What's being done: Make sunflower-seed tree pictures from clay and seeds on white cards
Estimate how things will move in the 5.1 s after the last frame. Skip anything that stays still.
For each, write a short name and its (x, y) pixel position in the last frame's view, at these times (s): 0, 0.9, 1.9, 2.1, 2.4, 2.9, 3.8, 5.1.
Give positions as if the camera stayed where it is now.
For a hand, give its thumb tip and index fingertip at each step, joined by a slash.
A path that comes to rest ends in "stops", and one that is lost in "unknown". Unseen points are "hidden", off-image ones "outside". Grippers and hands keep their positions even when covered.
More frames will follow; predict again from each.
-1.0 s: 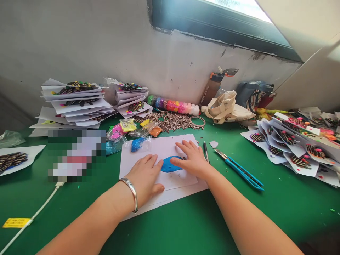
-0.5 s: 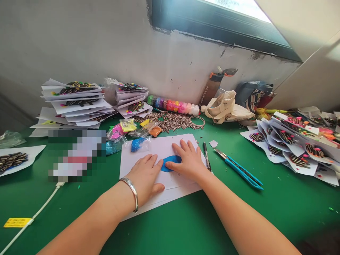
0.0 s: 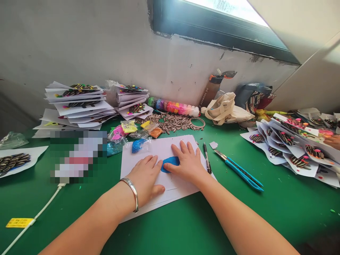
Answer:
right hand: (165, 163)/(172, 146) (161, 162)/(171, 145) (163, 157)/(170, 144) (164, 156)/(170, 144) (165, 155)/(170, 144) (171, 152)/(171, 145) (176, 155)/(173, 146) (181, 154)/(178, 147)

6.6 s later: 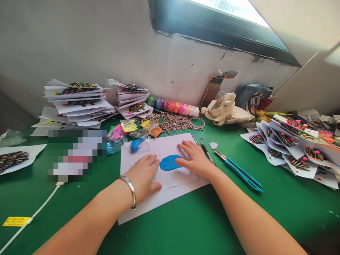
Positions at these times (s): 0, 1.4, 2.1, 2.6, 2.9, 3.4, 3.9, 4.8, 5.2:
left hand: (159, 184)/(160, 163) (158, 184)/(160, 162) (159, 184)/(161, 163) (160, 185)/(161, 162) (161, 185)/(161, 161) (163, 176)/(162, 156) (166, 175)/(163, 155) (159, 172)/(159, 155) (156, 174)/(156, 158)

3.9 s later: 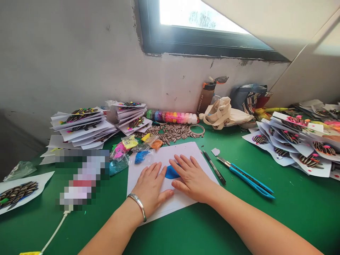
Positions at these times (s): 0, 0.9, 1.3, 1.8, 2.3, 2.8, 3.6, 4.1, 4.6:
left hand: (172, 190)/(166, 168) (164, 187)/(162, 169) (161, 190)/(160, 173) (161, 192)/(160, 173) stops
right hand: (172, 183)/(170, 163) (173, 186)/(170, 164) (167, 200)/(162, 172) (166, 206)/(159, 176) (169, 204)/(162, 176) (166, 204)/(160, 175) unknown

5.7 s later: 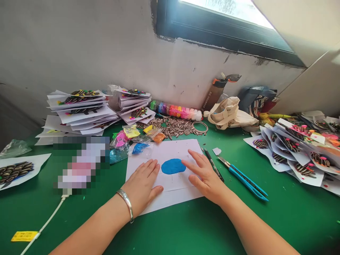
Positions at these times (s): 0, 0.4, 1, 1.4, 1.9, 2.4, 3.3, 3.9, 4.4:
right hand: (186, 178)/(180, 164) (190, 177)/(183, 167) (187, 180)/(181, 167) (184, 174)/(180, 161) (182, 174)/(178, 160) (178, 173)/(175, 159) (168, 176)/(166, 162) (168, 178)/(164, 163) (171, 184)/(166, 165)

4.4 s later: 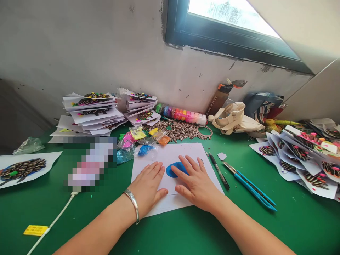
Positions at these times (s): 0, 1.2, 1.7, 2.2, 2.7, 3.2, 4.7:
right hand: (176, 186)/(171, 167) (187, 189)/(183, 167) (190, 186)/(187, 169) (190, 185)/(187, 172) (188, 186)/(184, 173) (186, 185)/(182, 174) (172, 181)/(171, 169)

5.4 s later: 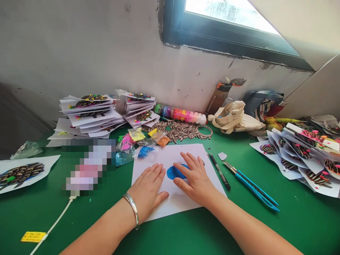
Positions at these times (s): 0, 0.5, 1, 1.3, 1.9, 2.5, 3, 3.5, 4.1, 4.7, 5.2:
right hand: (174, 181)/(173, 167) (177, 187)/(173, 170) (182, 195)/(175, 179) (183, 193)/(177, 180) (183, 187)/(178, 177) (181, 187)/(176, 174) (179, 184)/(175, 169) (183, 183)/(180, 171) (186, 182)/(183, 175) (182, 180)/(179, 167) (175, 183)/(172, 167)

